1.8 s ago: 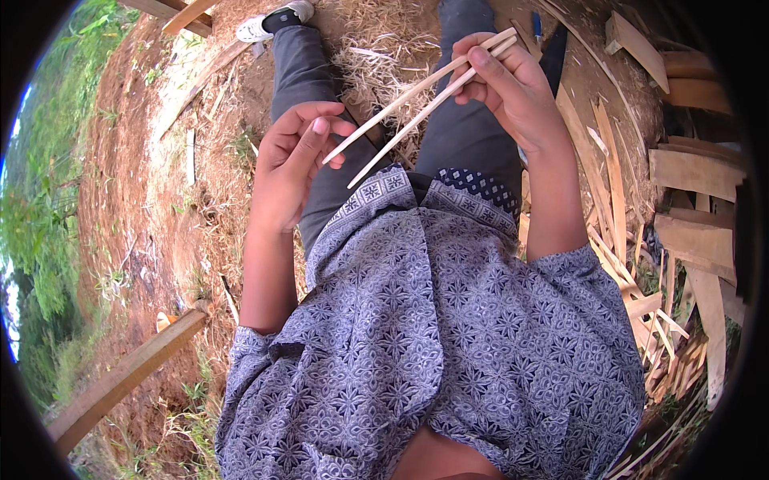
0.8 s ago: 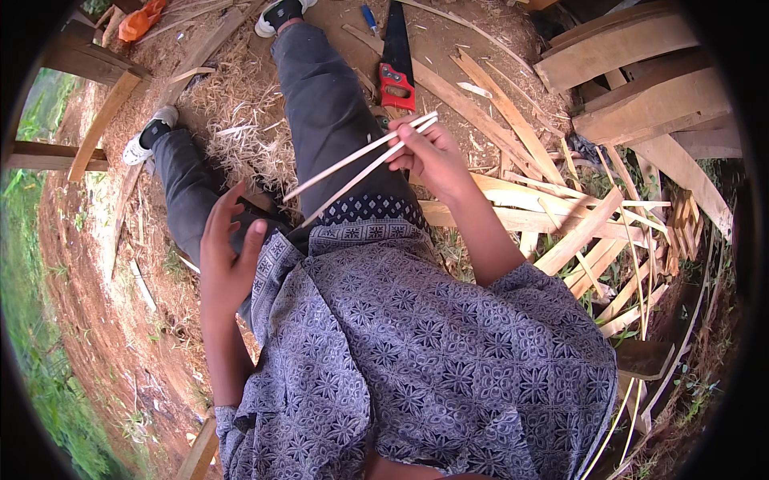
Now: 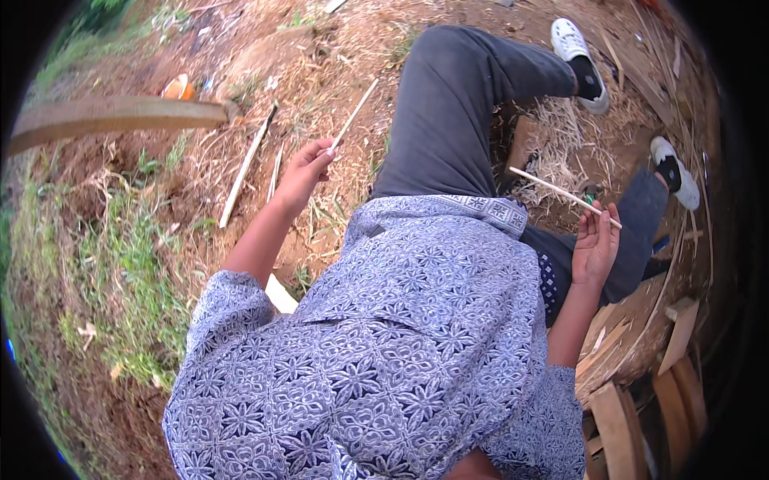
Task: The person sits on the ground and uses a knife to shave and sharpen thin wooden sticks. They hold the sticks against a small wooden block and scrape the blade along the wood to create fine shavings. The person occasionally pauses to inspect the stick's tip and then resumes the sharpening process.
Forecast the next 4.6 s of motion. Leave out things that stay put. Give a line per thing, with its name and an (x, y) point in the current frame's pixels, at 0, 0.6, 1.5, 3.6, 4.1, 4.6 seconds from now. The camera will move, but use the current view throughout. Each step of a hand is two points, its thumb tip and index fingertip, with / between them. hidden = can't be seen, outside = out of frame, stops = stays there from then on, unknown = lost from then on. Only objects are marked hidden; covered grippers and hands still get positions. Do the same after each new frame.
thin wooden stick: (352, 118) (323, 209) hidden hidden hidden hidden
thin wooden stick: (565, 196) (560, 183) (536, 150) (739, 220) (572, 190) (600, 207)
left hand: (331, 154)/(337, 147) (314, 195)/(307, 187) (536, 115)/(537, 128) unknown
right hand: (607, 216)/(607, 206) (591, 188)/(594, 182) (532, 200)/(521, 216) unknown

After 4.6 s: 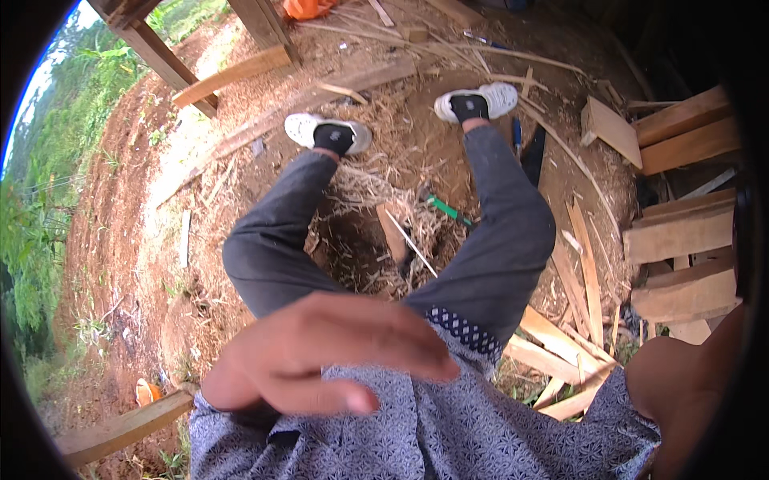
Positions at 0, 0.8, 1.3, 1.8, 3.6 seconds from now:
left hand: (373, 381)/(439, 344) (399, 463)/(485, 378) (397, 464)/(480, 375) outside/(469, 390) unknown

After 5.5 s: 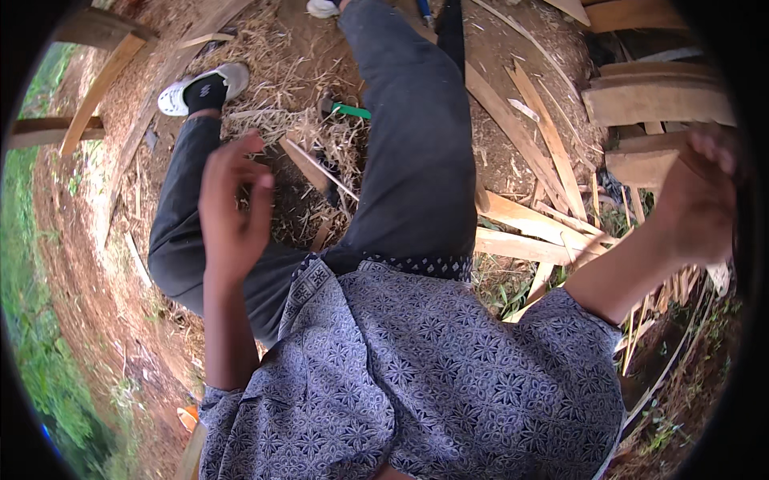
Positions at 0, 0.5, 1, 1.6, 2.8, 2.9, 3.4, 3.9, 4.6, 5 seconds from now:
thin wooden stick: (322, 169) (322, 169) (317, 158) (248, 206) (267, 194) (260, 190) (243, 175) (243, 178) (245, 172) (241, 178)
curved knife with wooden handle: (479, 192) (479, 192) (464, 169) (508, 162) (273, 143) (277, 162) (271, 173) (271, 177) (274, 172) (267, 189)
left hand: (239, 219)/(234, 168) (315, 209)/(331, 193) (334, 214)/(340, 206) (228, 218)/(224, 211) (285, 233)/(276, 231) (286, 230)/(277, 229) (275, 220)/(263, 217) stops
right hand: (715, 149)/(687, 109) (464, 133)/(462, 132) (466, 169)/(473, 157) (509, 147)/(505, 144) (326, 149)/(319, 144) (310, 169)/(306, 168) (286, 183)/(287, 185) (293, 183)/(295, 186) (287, 184)/(292, 184) (283, 188)/(287, 191)

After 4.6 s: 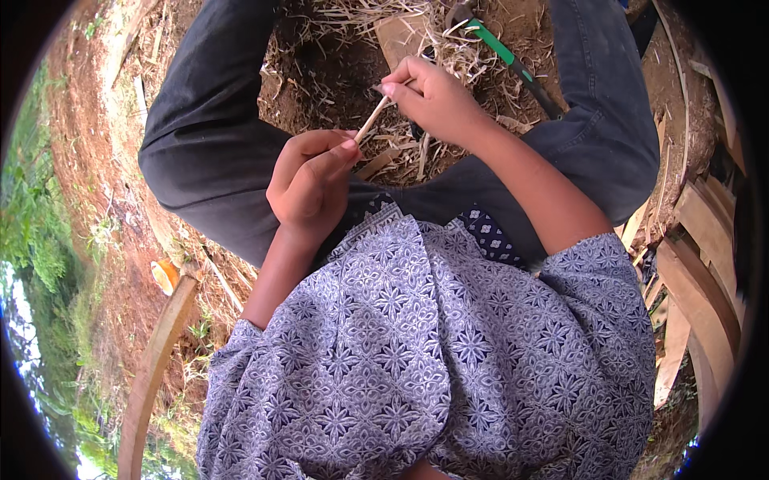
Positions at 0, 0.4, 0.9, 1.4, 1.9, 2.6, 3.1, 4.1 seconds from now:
thin wooden stick: (369, 124) (359, 133) (349, 132) (358, 115) (368, 114) (384, 72) (376, 47) (377, 46)
curved knife with wooden handle: (387, 91) (368, 112) (353, 119) (395, 86) (412, 83) (436, 52) (418, 32) (419, 36)
left hand: (354, 147)/(349, 142) (353, 146)/(345, 144) (344, 142)/(334, 139) (341, 136)/(329, 134) (353, 133)/(349, 131) (368, 94)/(366, 85) (366, 71)/(366, 61) (354, 53)/(350, 45)
right hand: (383, 92)/(386, 91) (377, 99)/(378, 101) (368, 99)/(370, 102) (389, 97)/(382, 81) (402, 88)/(393, 72) (432, 60)/(427, 46) (423, 36)/(417, 21) (417, 55)/(398, 23)

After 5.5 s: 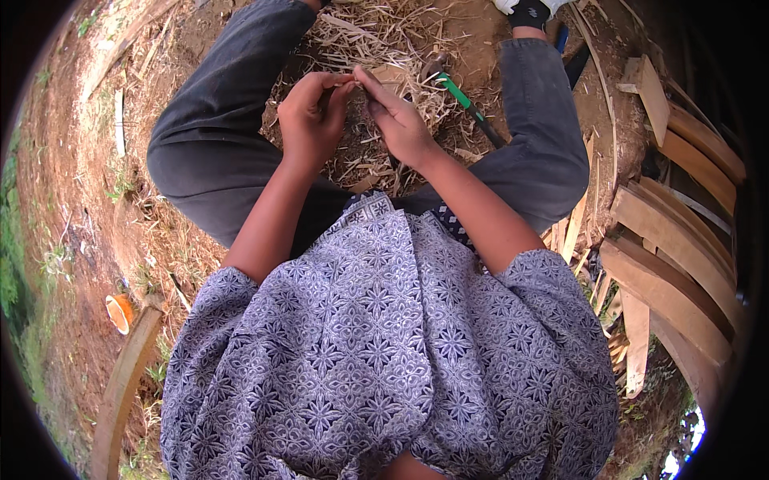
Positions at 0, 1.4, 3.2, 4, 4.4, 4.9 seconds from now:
thin wooden stick: (353, 83) (362, 87) (379, 78) (372, 82) (367, 82) (346, 86)
curved knife with wooden handle: (365, 84) (379, 81) (399, 79) (387, 76) (381, 73) (351, 76)
left hand: (345, 87)/(345, 81) (342, 88)/(344, 81) (350, 67)/(366, 82) (345, 70)/(353, 85) (345, 70)/(353, 88) (327, 75)/(335, 93)
right hand: (379, 104)/(371, 73) (377, 109)/(369, 70) (399, 81)/(400, 63) (389, 80)/(389, 76) (380, 79)/(375, 74) (366, 77)/(351, 74)

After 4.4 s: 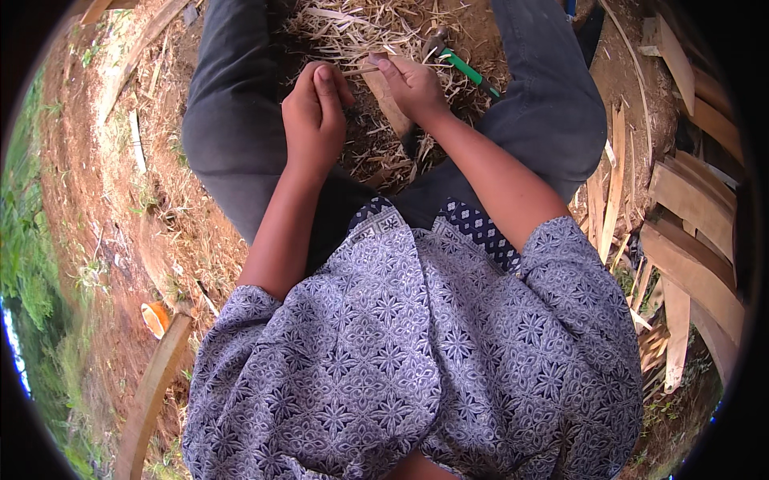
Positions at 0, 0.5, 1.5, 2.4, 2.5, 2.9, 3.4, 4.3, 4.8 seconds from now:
thin wooden stick: (354, 73) (332, 81) (350, 75) (331, 79) (339, 75) (332, 77) (326, 78) (328, 80) (333, 87)
curved knife with wooden handle: (380, 60) (340, 69) (376, 61) (337, 73) (373, 66) (338, 69) (335, 70) (362, 69) (355, 72)
left hand: (325, 65)/(341, 82) (305, 73)/(322, 90) (319, 77)/(340, 90) (304, 74)/(328, 88) (300, 71)/(325, 84) (303, 69)/(325, 84) (293, 72)/(316, 85) (285, 79)/(311, 90) (289, 95)/(319, 101)
right hand: (379, 66)/(375, 61) (356, 67)/(342, 66) (371, 68)/(364, 72) (358, 77)/(344, 71) (370, 72)/(361, 74) (355, 62)/(347, 73) (354, 73)/(344, 74) (360, 73)/(351, 75) (355, 77)/(348, 83)

